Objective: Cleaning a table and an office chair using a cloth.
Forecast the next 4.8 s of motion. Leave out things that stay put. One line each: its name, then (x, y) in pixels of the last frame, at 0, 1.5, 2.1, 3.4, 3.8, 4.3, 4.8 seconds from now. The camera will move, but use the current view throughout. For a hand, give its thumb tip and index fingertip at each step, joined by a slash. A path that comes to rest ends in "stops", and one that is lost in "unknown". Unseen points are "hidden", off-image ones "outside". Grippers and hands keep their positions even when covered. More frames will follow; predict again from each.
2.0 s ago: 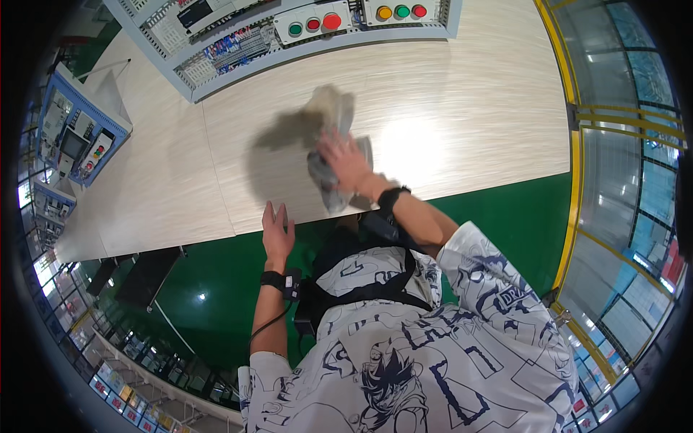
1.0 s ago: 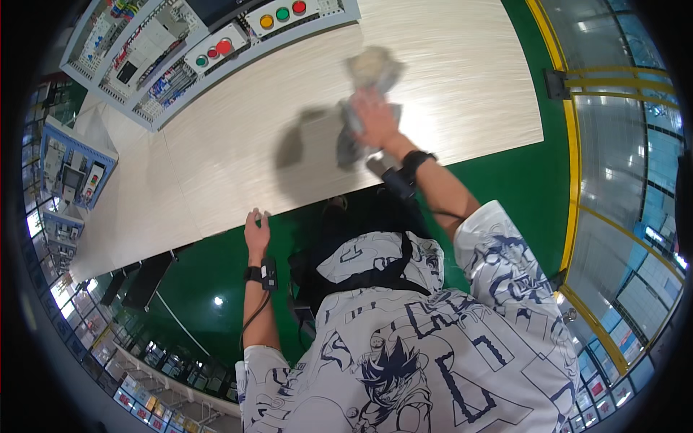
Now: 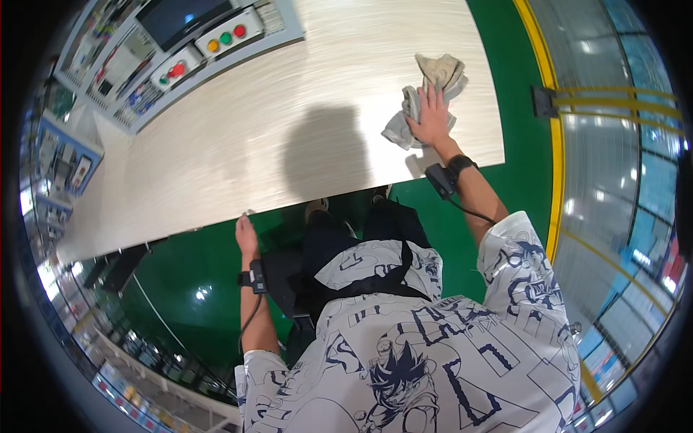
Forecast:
grey cleaning cloth: (427, 100) (418, 130) (419, 101) (391, 87) (331, 167) (305, 103) (245, 180)
left hand: (243, 213)/(247, 211) (299, 198)/(289, 198) (299, 197)/(302, 198) (256, 203)/(261, 201) (217, 205)/(222, 208) (206, 229)/(212, 228) (174, 225)/(179, 223)
right hand: (407, 114)/(420, 85) (435, 155)/(422, 130) (400, 110)/(410, 76) (365, 100)/(371, 75) (334, 193)/(315, 173) (285, 119)/(286, 94) (252, 202)/(234, 183)

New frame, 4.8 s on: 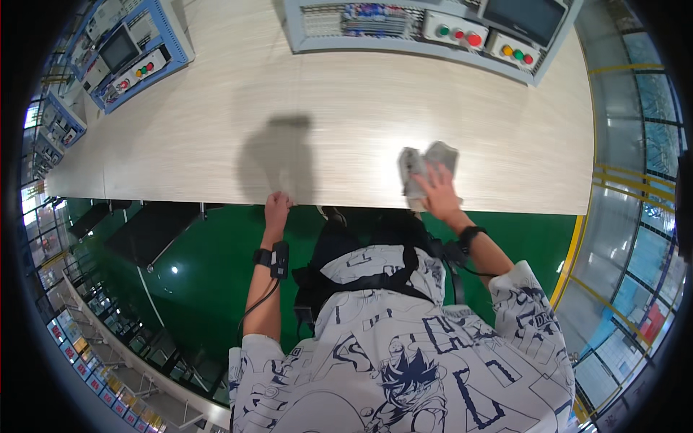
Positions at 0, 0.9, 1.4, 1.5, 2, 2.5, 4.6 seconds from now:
grey cleaning cloth: (428, 171) (350, 173) (345, 93) (302, 93) (328, 168) (271, 98) (187, 165)
left hand: (284, 191)/(285, 190) (252, 217)/(256, 215) (227, 200)/(231, 197) (221, 199)/(224, 196) (216, 198)/(216, 193) (214, 202)/(214, 198) (217, 202)/(221, 198)
right hand: (422, 195)/(414, 170) (351, 199)/(333, 180) (327, 99)/(329, 75) (287, 104)/(284, 82) (321, 190)/(311, 166) (259, 115)/(250, 94) (191, 178)/(176, 173)

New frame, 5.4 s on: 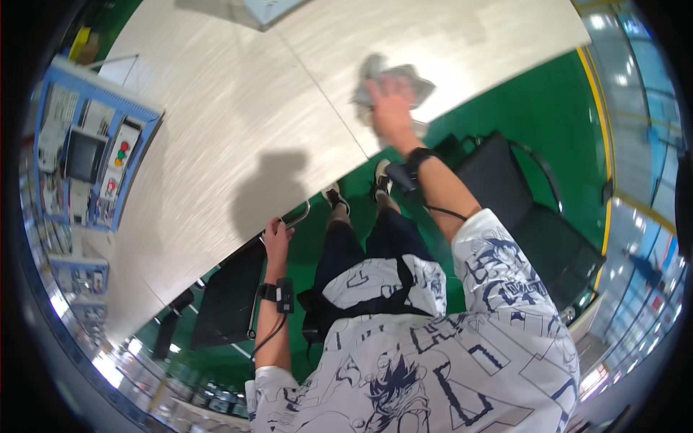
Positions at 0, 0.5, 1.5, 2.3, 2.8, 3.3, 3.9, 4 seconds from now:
grey cleaning cloth: (390, 93) (391, 155) (464, 270) (528, 275) (516, 284) (567, 260) (529, 295) (524, 302)
left hand: (281, 219)/(280, 214) (316, 200)/(312, 191) (430, 246)/(432, 227) (444, 243)/(444, 239) (488, 291)/(488, 284) (508, 312)/(511, 300) (505, 295)/(505, 299) (506, 298)/(508, 299)
right hand: (378, 105)/(368, 83) (382, 175)/(374, 159) (458, 278)/(467, 266) (534, 272)/(535, 268) (511, 291)/(511, 284) (573, 261)/(567, 252) (527, 301)/(525, 289) (524, 307)/(521, 297)

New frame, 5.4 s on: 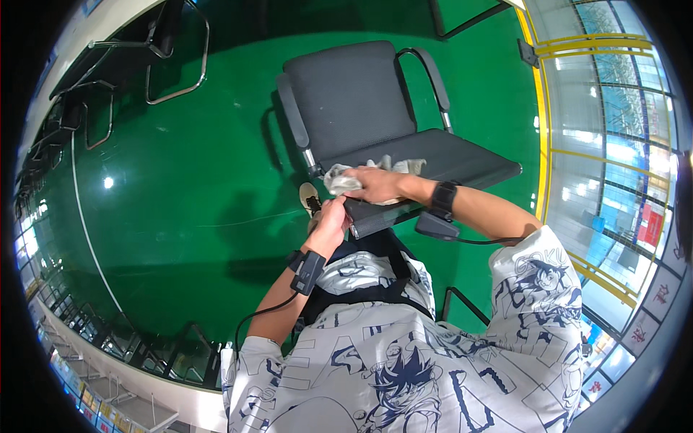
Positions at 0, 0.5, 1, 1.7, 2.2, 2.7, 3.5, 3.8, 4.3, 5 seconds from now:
grey cleaning cloth: (366, 178) (433, 147) (355, 184) (405, 149) (393, 201) (462, 172) (433, 139) (416, 114) (393, 72) (413, 100)
left hand: (341, 189)/(349, 190) (334, 207)/(343, 209) (327, 206)/(339, 211) (332, 201)/(345, 206) (330, 194)/(342, 189) (294, 195)/(297, 183) (380, 202)/(368, 195) (385, 219)/(366, 221) (387, 248)/(373, 252) (390, 251)/(377, 254)
right hand: (352, 196)/(347, 177) (415, 150)/(421, 139) (342, 192)/(333, 176) (385, 153)/(387, 146) (391, 222)/(370, 204) (469, 177)/(462, 166) (438, 139)/(423, 134) (423, 114)/(414, 117) (399, 71)/(386, 64) (416, 98)/(404, 97)

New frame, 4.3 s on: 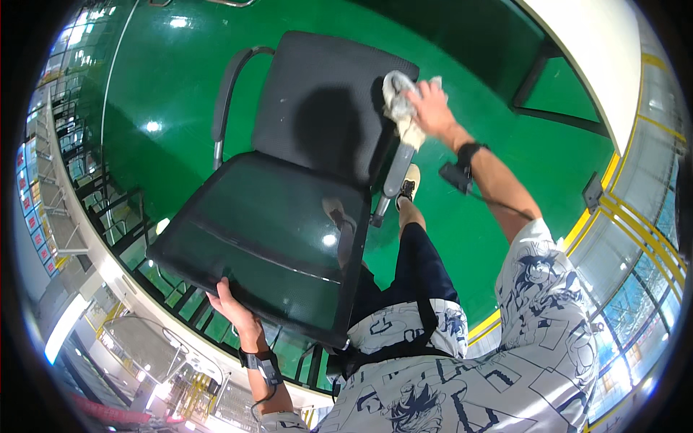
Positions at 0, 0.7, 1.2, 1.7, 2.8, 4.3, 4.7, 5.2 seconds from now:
grey cleaning cloth: (406, 106) (399, 152) (411, 134) (382, 193) (345, 252) (265, 173) (275, 153) (255, 123)
left hand: (221, 277)/(217, 268) (221, 281)/(217, 273) (218, 280)/(219, 273) (221, 259)/(221, 246) (225, 253)/(233, 242) (186, 199)/(201, 203) (183, 189)/(196, 195) (191, 176)/(205, 183)
right hand: (415, 109)/(404, 92) (406, 153)/(389, 142) (394, 155)/(397, 147) (381, 207)/(387, 191) (335, 267)/(324, 257) (250, 185)/(250, 167) (273, 144)/(314, 144) (254, 116)/(280, 112)

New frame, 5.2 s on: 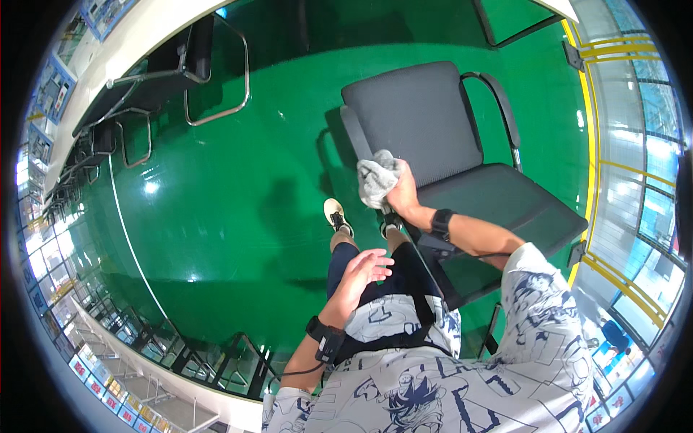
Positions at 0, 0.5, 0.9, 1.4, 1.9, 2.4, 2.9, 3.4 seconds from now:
grey cleaning cloth: (378, 179) (349, 111) (350, 148) (356, 148) (353, 140) (383, 209) (402, 138) (452, 133)
left hand: (374, 251)/(384, 250) (359, 215)/(370, 218) (347, 198)/(359, 201) (354, 208)/(367, 211) (338, 189)/(351, 193) (353, 175)/(349, 176) (358, 160)/(350, 146) (353, 157)/(340, 155)
right hand: (375, 173)/(391, 158) (352, 102)/(369, 95) (355, 149)/(369, 131) (350, 133)/(363, 119) (358, 150)/(352, 133) (393, 212)/(388, 200) (395, 141)/(412, 125) (454, 133)/(463, 122)

